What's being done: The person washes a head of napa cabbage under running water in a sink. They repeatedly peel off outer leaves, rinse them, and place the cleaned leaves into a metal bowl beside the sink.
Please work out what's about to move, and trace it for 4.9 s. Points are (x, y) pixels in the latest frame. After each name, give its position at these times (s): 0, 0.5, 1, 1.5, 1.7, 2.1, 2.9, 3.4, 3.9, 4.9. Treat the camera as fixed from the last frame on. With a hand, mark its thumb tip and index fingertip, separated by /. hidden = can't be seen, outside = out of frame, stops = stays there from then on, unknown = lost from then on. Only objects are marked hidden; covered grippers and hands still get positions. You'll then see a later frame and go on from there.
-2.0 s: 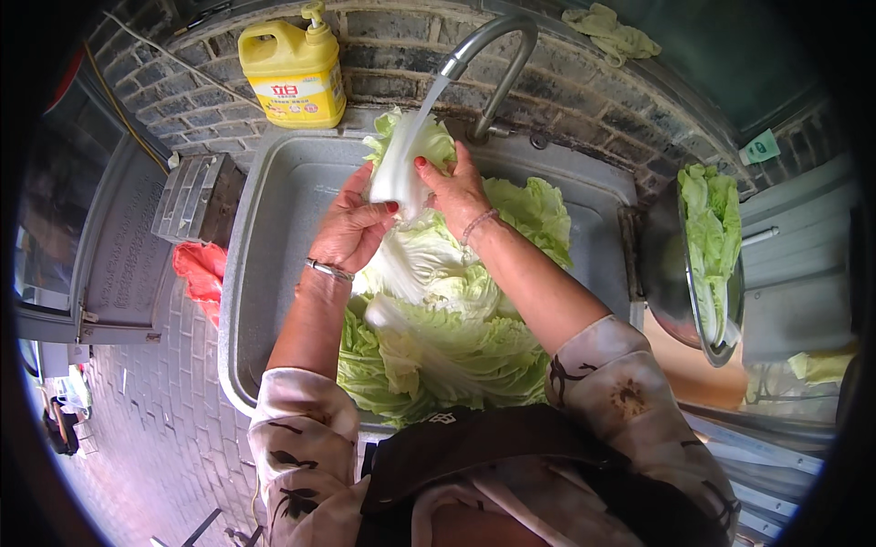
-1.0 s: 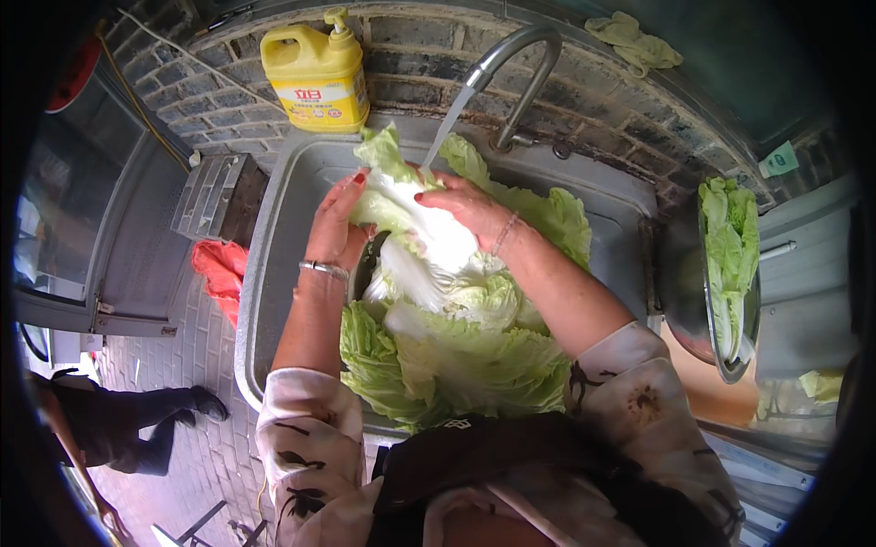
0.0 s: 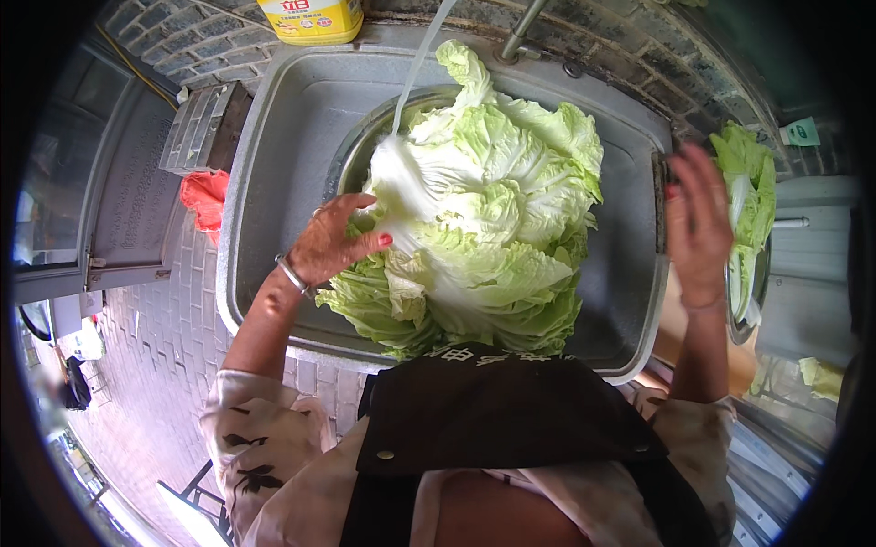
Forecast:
small pale cabbage leaf: (407, 282) (393, 268) (418, 128) (407, 92) (439, 84) (743, 164) hidden hidden hidden hidden
large green cabbage leaf with white stem: (486, 278) (486, 278) (486, 278) (486, 278) (486, 278) (486, 278) (481, 288) (479, 240) (474, 177) (460, 152)
left hand: (391, 244)/(376, 205) (372, 277)/(369, 262) (402, 135)/(401, 111) (387, 98)/(399, 97) (395, 120)/(402, 101) (373, 202)/(374, 180) (428, 137)/(415, 131) (430, 148)/(436, 146) (415, 56)/(400, 65) (409, 67)/(419, 73)
right hand: (671, 197)/(675, 169) (453, 290)/(445, 262) (430, 180)/(437, 151) (401, 100)/(403, 73) (436, 79)/(437, 63) (728, 159)/(742, 140) (460, 254)/(462, 231) (495, 191)/(494, 181) (453, 128)/(456, 108) (423, 76)/(422, 62)

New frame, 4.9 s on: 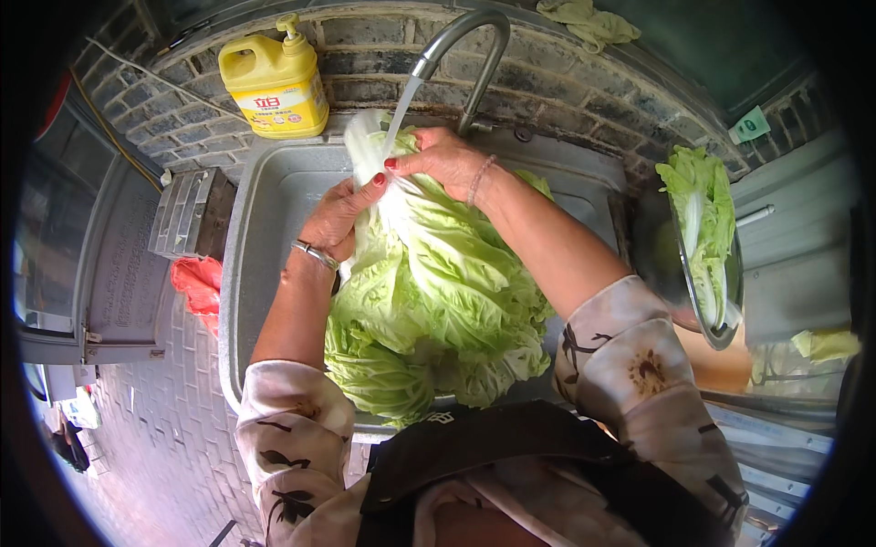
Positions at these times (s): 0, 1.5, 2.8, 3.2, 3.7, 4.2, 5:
large green cabbage leaf with white stem: (424, 246) (403, 239) (442, 176) (418, 196) (368, 193) (363, 173) (364, 163)
left hand: (372, 167)/(381, 169) (404, 171)/(413, 135) (387, 157)/(389, 150) (324, 159)/(361, 157) (299, 198)/(302, 179) (301, 199)/(297, 176) (396, 175)/(400, 179)
right hand: (385, 176)/(383, 158) (446, 162)/(412, 112) (488, 154)/(481, 138) (459, 182)/(445, 173) (384, 170)/(376, 173) (379, 141)/(370, 148) (380, 144)/(366, 139)

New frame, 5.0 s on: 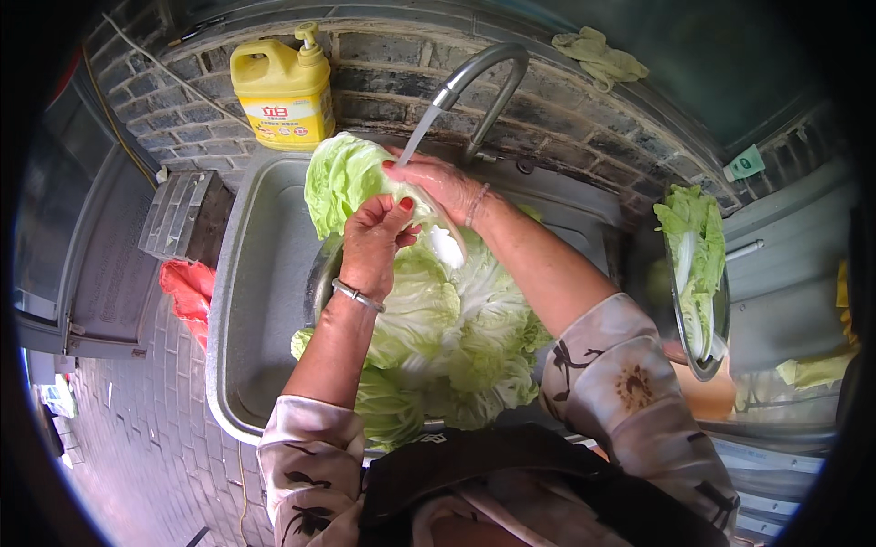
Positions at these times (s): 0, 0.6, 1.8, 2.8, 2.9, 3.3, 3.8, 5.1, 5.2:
large green cabbage leaf with white stem: (370, 185) (416, 197) (722, 212) (702, 241) stops
broad pale cabbage leaf: (411, 308) (411, 308) (411, 308) (419, 239) (427, 232) (434, 238) (424, 247) (383, 162) (392, 161)
left hand: (402, 200)/(405, 205) (383, 223)/(359, 175) (380, 321)/(363, 258) (446, 304)/(413, 228) (418, 277)/(379, 224) (380, 217)/(383, 210) (402, 216)/(381, 193) (374, 215)/(355, 183) (376, 214)/(351, 185)
right hand: (388, 168)/(373, 160) (436, 162)/(417, 172) (755, 250)/(760, 225) (446, 224)/(419, 223) (460, 222)/(434, 216) (484, 219)/(459, 210) (427, 262)/(434, 204) (397, 130)/(390, 120) (416, 144)/(406, 128)

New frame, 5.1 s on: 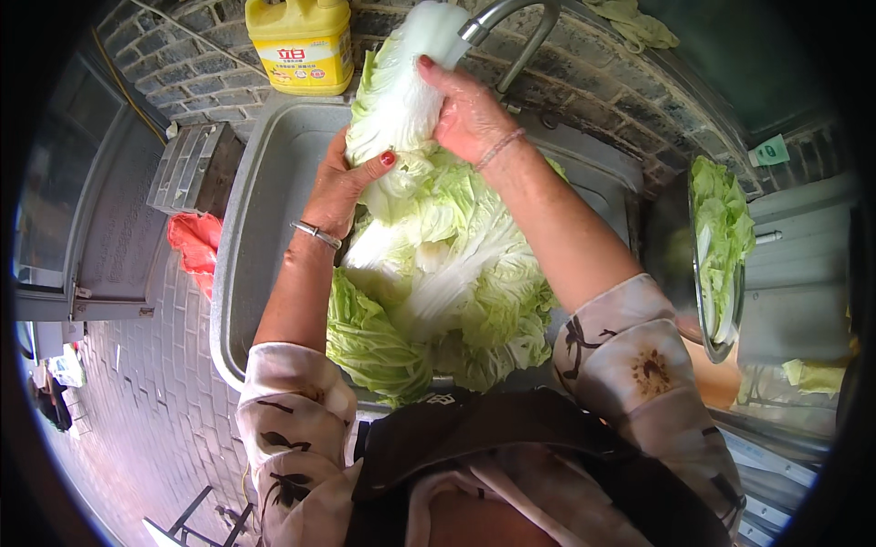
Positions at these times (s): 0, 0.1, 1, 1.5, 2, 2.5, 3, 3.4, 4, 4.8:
broad pale cabbage leaf: (404, 103) (412, 102) (405, 196) (404, 229) (400, 202) (476, 156) (720, 240) stops
curled green cabbage leaf: (372, 342) (372, 342) (372, 342) (372, 342) (372, 342) (372, 342) (372, 342) (376, 339) (373, 333) (421, 167)
left hand: (392, 155)/(373, 125) (394, 156)/(369, 128) (342, 172)/(369, 165) (274, 204)/(335, 195) (318, 181)/(341, 175) (378, 205)/(376, 168) (350, 340)/(366, 273) (357, 358)/(353, 282) (312, 269)/(326, 245) (398, 165)/(399, 148)
right hand: (420, 68)/(412, 60) (440, 82)/(429, 68) (447, 211)/(440, 187) (453, 226)/(433, 209) (441, 183)/(416, 156) (530, 146)/(503, 114) (716, 288)/(726, 260) (485, 340)/(471, 311) (389, 301)/(376, 270) (434, 157)/(438, 123)

